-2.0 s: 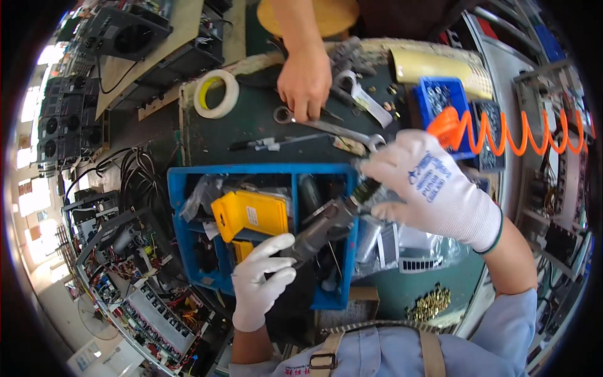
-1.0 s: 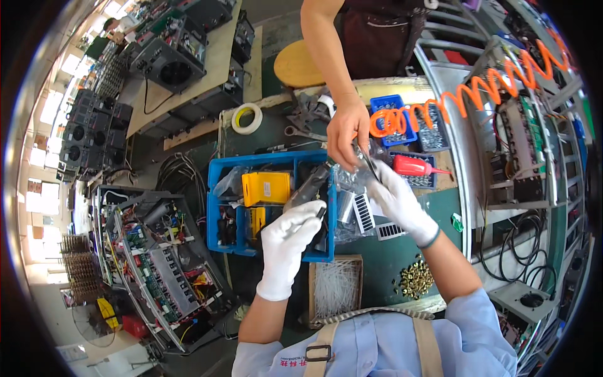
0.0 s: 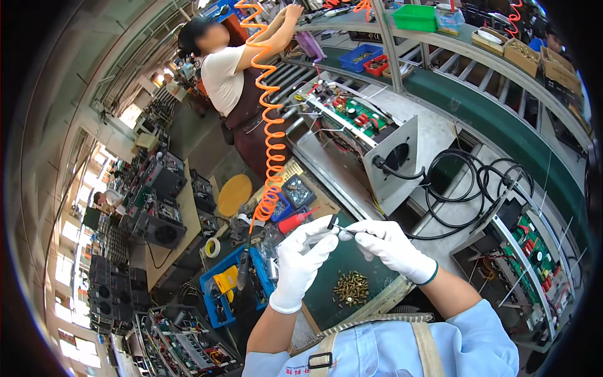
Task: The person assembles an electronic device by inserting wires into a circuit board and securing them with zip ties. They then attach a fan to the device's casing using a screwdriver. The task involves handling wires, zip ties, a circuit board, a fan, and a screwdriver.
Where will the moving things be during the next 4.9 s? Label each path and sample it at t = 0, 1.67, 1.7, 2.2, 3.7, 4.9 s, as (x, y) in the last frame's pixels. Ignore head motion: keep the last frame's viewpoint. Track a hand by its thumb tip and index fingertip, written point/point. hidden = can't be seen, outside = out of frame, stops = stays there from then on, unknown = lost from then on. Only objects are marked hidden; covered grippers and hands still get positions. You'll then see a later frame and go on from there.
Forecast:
metal tweezers: (348, 231) (274, 257) (273, 259) (274, 264) (392, 143) (393, 144)
small black label sticker: (332, 222) (257, 256) (255, 257) (254, 263) (380, 138) (386, 137)
left hand: (332, 237)/(328, 219) (252, 262)/(257, 251) (252, 263)/(257, 251) (250, 270)/(257, 250) (377, 153)/(375, 144) (385, 142)/(378, 147)
right hand: (356, 237)/(342, 238) (283, 265)/(272, 260) (281, 265)/(271, 260) (280, 267)/(269, 262) (400, 148)/(395, 147) (400, 148)/(396, 148)

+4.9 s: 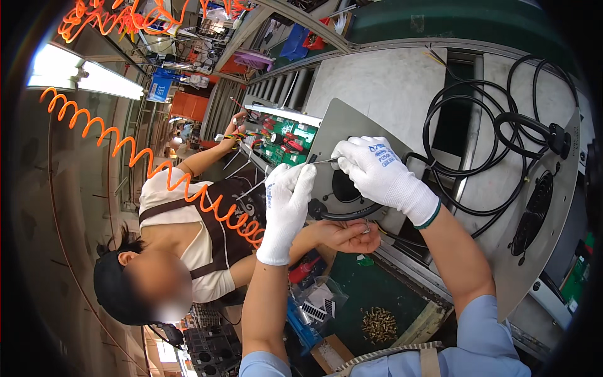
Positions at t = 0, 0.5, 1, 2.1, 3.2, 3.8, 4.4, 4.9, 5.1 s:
metal tweezers: (330, 161) (363, 101) (365, 112) (330, 164) (329, 165) (328, 168) (326, 175) (328, 165) (330, 162)
left hand: (311, 170)/(311, 179) (310, 164)/(304, 186) (255, 149)/(295, 149) (314, 172)/(311, 160) (317, 173)/(315, 162) (316, 174)/(313, 162) (315, 176)/(313, 158) (316, 179)/(310, 158) (312, 181)/(305, 159)
right hand: (340, 163)/(340, 161) (367, 113)/(363, 111) (369, 123)/(363, 117) (338, 172)/(341, 167) (338, 173)/(339, 167) (338, 173)/(337, 169) (337, 179)/(334, 174) (337, 171)/(336, 170) (338, 169)/(337, 170)

